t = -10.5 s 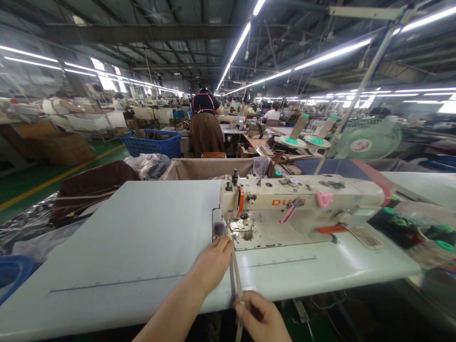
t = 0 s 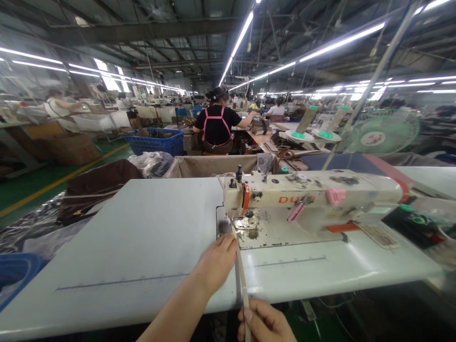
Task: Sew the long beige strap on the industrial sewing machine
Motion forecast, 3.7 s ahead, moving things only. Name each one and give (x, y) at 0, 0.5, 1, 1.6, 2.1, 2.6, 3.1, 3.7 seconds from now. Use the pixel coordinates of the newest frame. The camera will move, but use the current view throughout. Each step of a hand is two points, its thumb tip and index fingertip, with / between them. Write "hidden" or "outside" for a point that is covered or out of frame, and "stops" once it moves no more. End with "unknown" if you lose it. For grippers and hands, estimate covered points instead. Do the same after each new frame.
right hand: (244, 307)/(239, 322) (247, 315)/(243, 340) (249, 313)/(244, 339) (243, 332)/outside (247, 314)/(242, 334) (248, 318)/outside (248, 319)/outside (239, 329)/(241, 337)

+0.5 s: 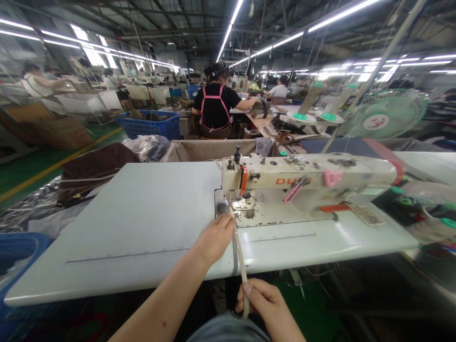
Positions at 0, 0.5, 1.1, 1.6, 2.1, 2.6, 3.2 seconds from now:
right hand: (243, 282)/(239, 301) (245, 281)/(240, 301) (240, 295)/(242, 309) (244, 281)/(239, 297) (244, 284)/(241, 306) (244, 285)/(241, 307) (236, 293)/(238, 299)

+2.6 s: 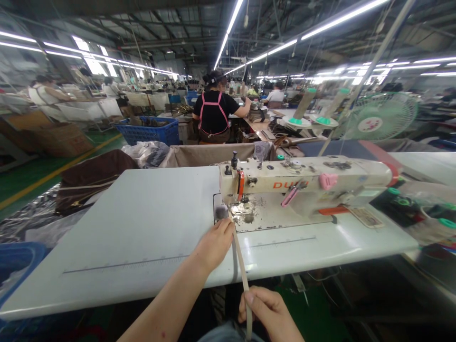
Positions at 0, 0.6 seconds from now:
right hand: (243, 291)/(241, 315) (235, 300)/(238, 306)

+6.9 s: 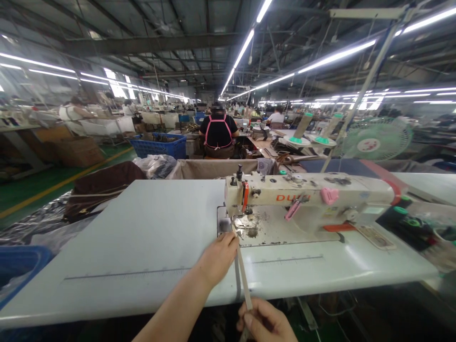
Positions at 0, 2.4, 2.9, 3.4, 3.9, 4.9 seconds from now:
long beige strap: (244, 280) (240, 276) (236, 259) (245, 291) (245, 285) (250, 280)
left hand: (232, 248)/(238, 243) (225, 252)/(237, 250) (221, 251)/(236, 248) (232, 247)/(239, 244) stops

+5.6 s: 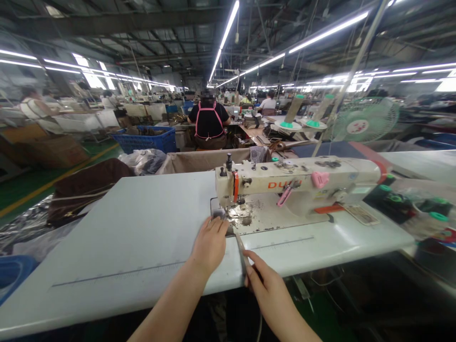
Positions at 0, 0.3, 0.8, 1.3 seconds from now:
long beige strap: (245, 257) (244, 271) (239, 268) (238, 272)
right hand: (248, 266)/(241, 253) (240, 250)/(233, 240) (234, 238)/(228, 232) (234, 239)/(229, 230)

